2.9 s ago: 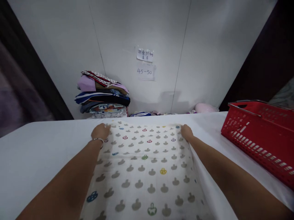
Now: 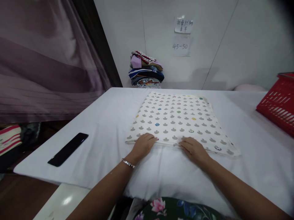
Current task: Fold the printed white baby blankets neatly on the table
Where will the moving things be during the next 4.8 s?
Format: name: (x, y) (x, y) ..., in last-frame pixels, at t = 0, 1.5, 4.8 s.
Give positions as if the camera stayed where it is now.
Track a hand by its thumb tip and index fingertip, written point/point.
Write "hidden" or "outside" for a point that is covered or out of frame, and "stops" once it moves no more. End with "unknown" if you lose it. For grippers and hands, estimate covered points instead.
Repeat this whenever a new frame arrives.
white mushroom-print baby blanket: (177, 117) (175, 117) (187, 126)
left hand: (155, 142)/(157, 142) (126, 137)/(128, 132) (141, 161)/(150, 150)
right hand: (182, 146)/(178, 145) (207, 153)/(198, 148) unknown

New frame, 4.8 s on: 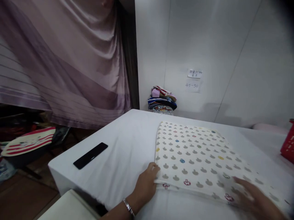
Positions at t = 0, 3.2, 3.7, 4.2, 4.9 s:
white mushroom-print baby blanket: (200, 154) (198, 157) (196, 153) (196, 150) (191, 154)
left hand: (151, 184)/(161, 173) (159, 127)/(157, 128) (163, 129)/(160, 124) (167, 140)/(164, 134) (164, 142)/(162, 136)

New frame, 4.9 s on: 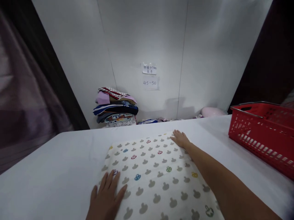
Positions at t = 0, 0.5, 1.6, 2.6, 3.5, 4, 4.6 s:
white mushroom-print baby blanket: (163, 177) (163, 177) (163, 177) (165, 184) (176, 188) (174, 185) (176, 194)
left hand: (121, 188)/(118, 174) (122, 188)/(118, 174) (125, 185)/(121, 171) outside outside outside unknown
right hand: (171, 137)/(172, 132) (170, 139)/(171, 133) (208, 169)/(206, 160) outside outside unknown

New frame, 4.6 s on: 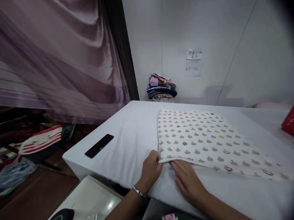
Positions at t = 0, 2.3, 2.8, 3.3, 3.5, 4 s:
left hand: (159, 162)/(158, 162) (159, 166)/(163, 164) (161, 146)/(164, 140) stops

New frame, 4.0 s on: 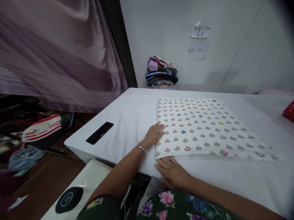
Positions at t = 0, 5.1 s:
white mushroom-print baby blanket: (200, 122) (188, 115)
left hand: (164, 132)/(165, 127) (143, 112)/(141, 112)
right hand: (160, 182)/(154, 170) (209, 152)/(206, 140)

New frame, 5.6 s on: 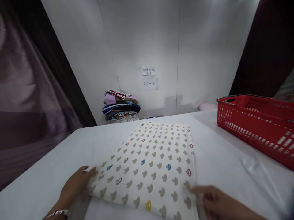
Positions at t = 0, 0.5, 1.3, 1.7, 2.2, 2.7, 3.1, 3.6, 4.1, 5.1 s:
white mushroom-print baby blanket: (155, 154) (157, 151) (160, 142) (156, 141) (161, 146) stops
right hand: (197, 185)/(190, 178) (184, 133)/(187, 135) (178, 119)/(182, 119) (182, 139)/(189, 135) (207, 166)/(205, 154) (194, 178)/(187, 174) (180, 182)/(176, 180) (175, 183)/(170, 183) (182, 185)/(181, 188) (195, 160)/(194, 153)

